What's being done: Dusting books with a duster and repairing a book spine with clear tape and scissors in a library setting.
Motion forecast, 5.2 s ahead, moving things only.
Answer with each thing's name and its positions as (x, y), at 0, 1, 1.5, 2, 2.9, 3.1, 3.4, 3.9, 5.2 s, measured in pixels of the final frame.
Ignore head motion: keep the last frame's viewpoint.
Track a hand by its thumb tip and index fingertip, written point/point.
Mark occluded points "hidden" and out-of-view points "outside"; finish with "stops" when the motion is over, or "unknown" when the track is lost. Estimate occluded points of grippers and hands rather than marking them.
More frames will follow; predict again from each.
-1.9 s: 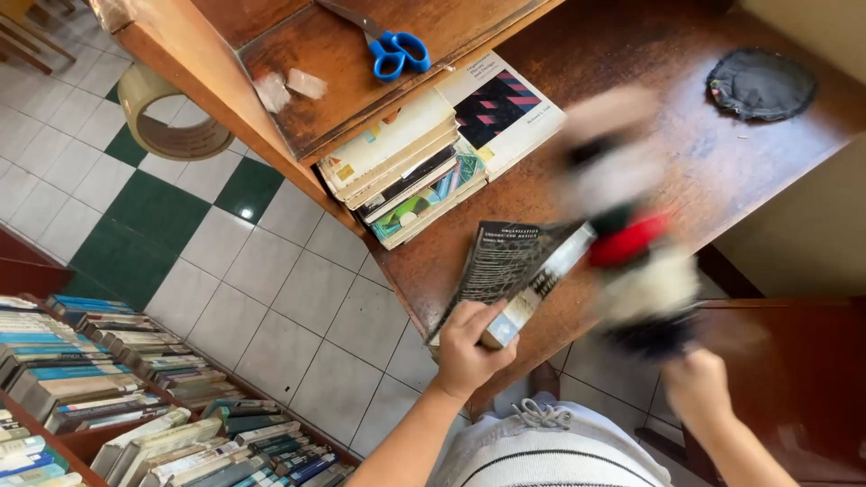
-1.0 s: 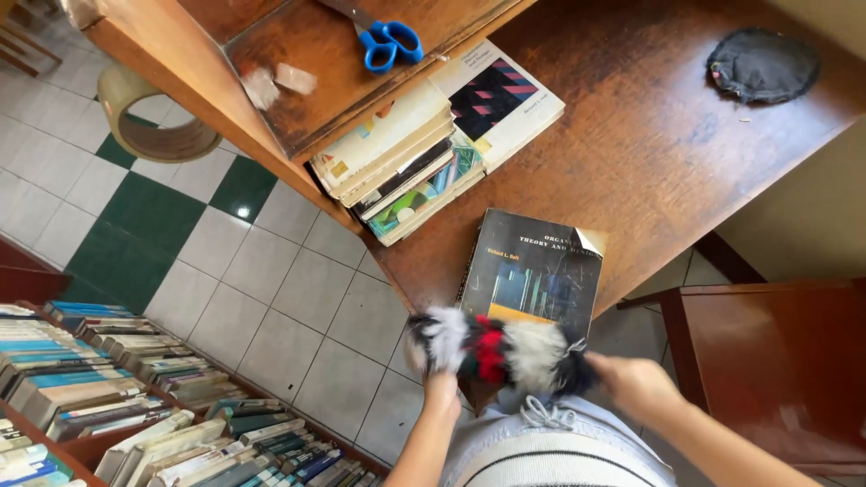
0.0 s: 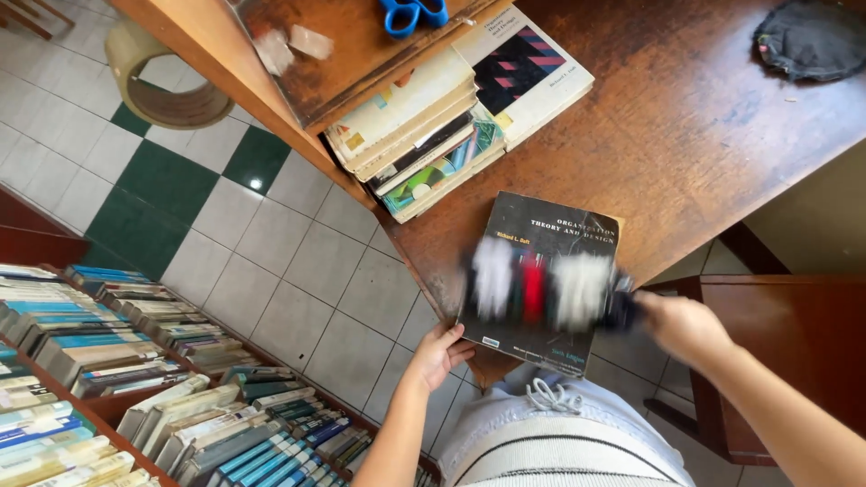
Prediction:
striped yarn duster: (544, 288) (644, 354) (617, 240) (540, 282) (515, 333) (571, 216) (588, 216) (721, 150) (721, 150)
left hand: (463, 327)/(464, 319) (465, 322)/(466, 312) (463, 318)/(464, 310) (462, 323)/(461, 309) (469, 325)/(462, 310) (472, 325)/(459, 311) (475, 326)/(462, 314) (525, 359)/(520, 335) (506, 347)/(500, 342)
right hand: (654, 320)/(632, 301) (778, 398)/(765, 378) (697, 317)/(697, 328) (650, 310)/(641, 311) (622, 360)/(613, 353) (616, 300)/(618, 302) (673, 290)/(675, 292) (669, 264)/(671, 226) (600, 306)/(613, 279)

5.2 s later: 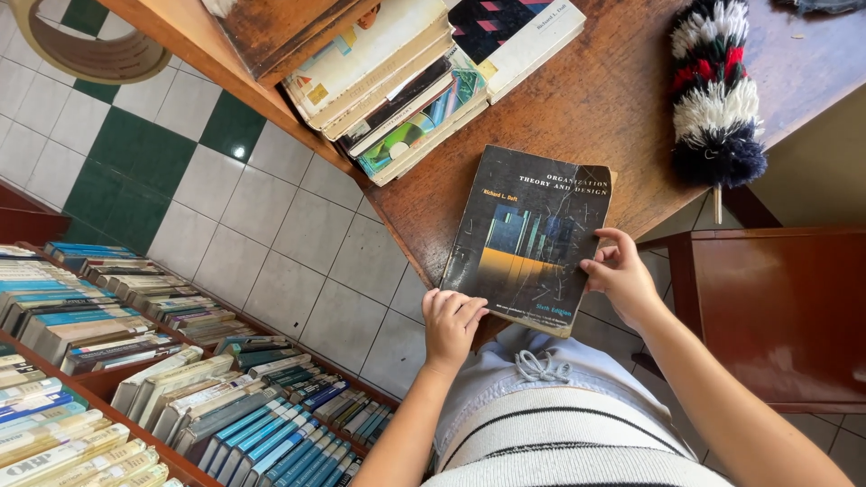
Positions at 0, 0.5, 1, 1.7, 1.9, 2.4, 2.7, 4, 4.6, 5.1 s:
black Organization Theory and Design book: (528, 239) (475, 222) (474, 221) (467, 218) (468, 219) (472, 219) (480, 223) (540, 243) (528, 263) (520, 265)
striped yarn duster: (713, 84) (713, 84) (713, 84) (713, 84) (713, 84) (713, 84) (713, 84) (713, 84) (719, 86) (507, 233)
left hand: (489, 308)/(483, 303) (399, 284)/(402, 282) (376, 236)/(360, 233) (340, 238)/(337, 235) (328, 241)/(332, 234) (347, 261)/(342, 245) (371, 274)/(366, 259) (487, 262)/(514, 247) (441, 247)/(437, 244) (436, 244)/(426, 232)
right hand: (584, 263)/(599, 235) (543, 291)/(536, 261) (564, 307)/(561, 287) (583, 319)/(568, 300) (586, 320)/(568, 301) (572, 296)/(578, 298) (559, 303)/(575, 292) (553, 338)/(560, 305) (697, 174)/(716, 162) (617, 302)/(601, 298)

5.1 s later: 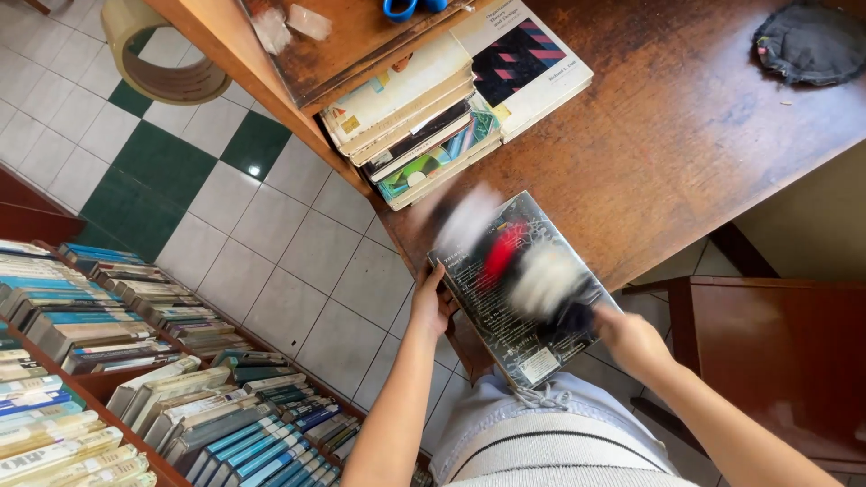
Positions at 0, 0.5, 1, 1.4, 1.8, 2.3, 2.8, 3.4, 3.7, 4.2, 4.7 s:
black Organization Theory and Design book: (522, 291) (511, 286) (518, 275) (515, 275) (515, 278) (521, 276) (515, 279) (508, 277) (516, 264) (514, 280) (514, 281)
striped yarn duster: (511, 260) (587, 281) (596, 285) (693, 149) (526, 268) (516, 330) (555, 225) (567, 266) (530, 317) (553, 221) (561, 246)
left hand: (443, 265)/(434, 253) (421, 259)/(441, 257) (450, 242)/(441, 233) (415, 243)/(438, 239) (404, 244)/(431, 240) (404, 247)/(432, 240) (404, 243)/(430, 236) (407, 245)/(433, 235) (411, 246)/(435, 235) (410, 243)/(432, 238) (445, 254)/(419, 253)
right hand: (614, 333)/(599, 328) (684, 343)/(682, 339) (702, 321)/(699, 316) (713, 240)/(709, 251) (632, 308)/(626, 308) (631, 348)/(624, 339) (613, 299)/(616, 295) (655, 334)/(653, 330) (641, 343)/(642, 341) (635, 280)/(636, 278) (671, 292)/(668, 281)

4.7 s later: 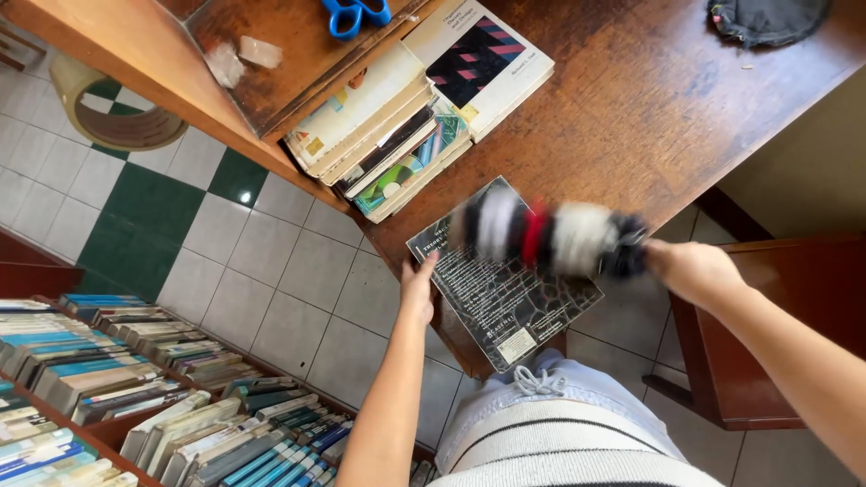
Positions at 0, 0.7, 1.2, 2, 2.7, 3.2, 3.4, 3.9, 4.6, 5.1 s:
black Organization Theory and Design book: (505, 275) (466, 275) (461, 317) (457, 330) (455, 321) (448, 327) (456, 324) (462, 251) (478, 283) (478, 311)
striped yarn duster: (545, 234) (588, 138) (498, 216) (475, 249) (476, 235) (493, 281) (556, 324) (634, 122) (471, 335) (482, 245)
left hand: (433, 258)/(408, 259) (389, 304)/(393, 264) (363, 318)/(378, 299) (353, 309)/(368, 305) (369, 307)/(379, 288) (376, 316)/(378, 286) (378, 323)/(377, 286) (441, 287)/(440, 268) (481, 366)/(497, 366) (463, 369)/(491, 359)
right hand: (658, 266)/(653, 256) (628, 263)/(632, 276) (586, 306)/(595, 319) (575, 334)/(587, 344) (571, 319)/(585, 334) (640, 348)/(632, 362) (647, 354)/(643, 350) (743, 278)/(723, 271) (577, 358)/(575, 345) (568, 278)/(576, 274)

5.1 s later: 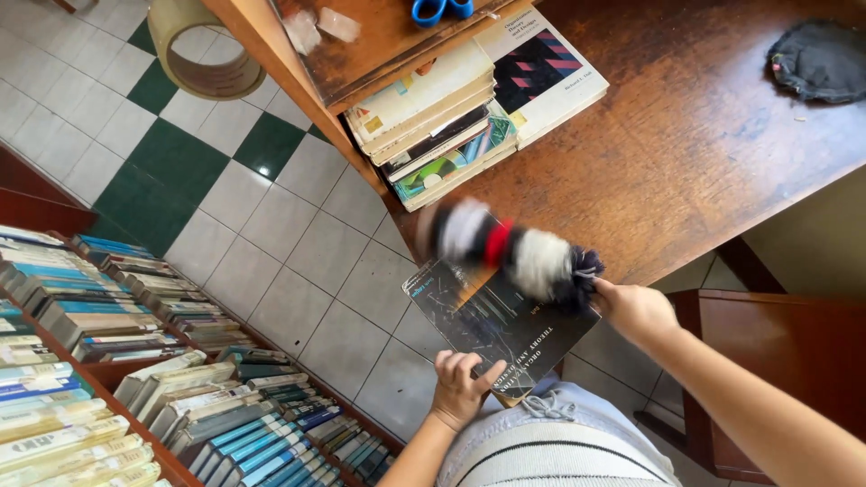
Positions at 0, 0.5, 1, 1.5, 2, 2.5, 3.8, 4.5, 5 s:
black Organization Theory and Design book: (498, 314) (494, 310) (501, 308) (506, 301) (345, 382) outside outside hidden hidden
striped yarn duster: (507, 252) (516, 266) (637, 157) (659, 159) hidden hidden hidden hidden hidden
left hand: (473, 369)/(504, 363) (485, 363)/(495, 364) (488, 365)/(510, 358) (483, 360)/(466, 342) (262, 445)/(250, 430) outside outside unknown
right hand: (591, 297)/(598, 295) (615, 320)/(606, 313) (705, 217)/(712, 224) (581, 304)/(562, 275) (410, 340)/(387, 302) outside/(154, 477) unknown

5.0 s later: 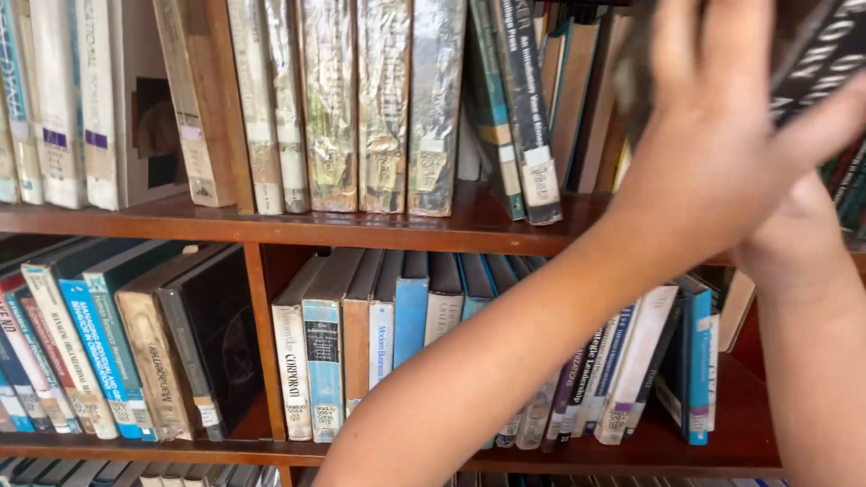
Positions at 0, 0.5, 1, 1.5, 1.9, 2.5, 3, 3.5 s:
black Organization Theory and Design book: (785, 68) (704, 76) (618, 69) (603, 95) (638, 100) outside outside outside
left hand: (855, 99)/outside (739, 88)/outside (612, 101)/(557, 7) (601, 90)/(559, 4) (639, 125)/(632, 12) outside outside outside
right hand: (724, 199)/(726, 68) (807, 107)/(670, 47) (627, 146)/(612, 83) (597, 174)/(613, 100) (700, 131)/(673, 86) outside outside outside

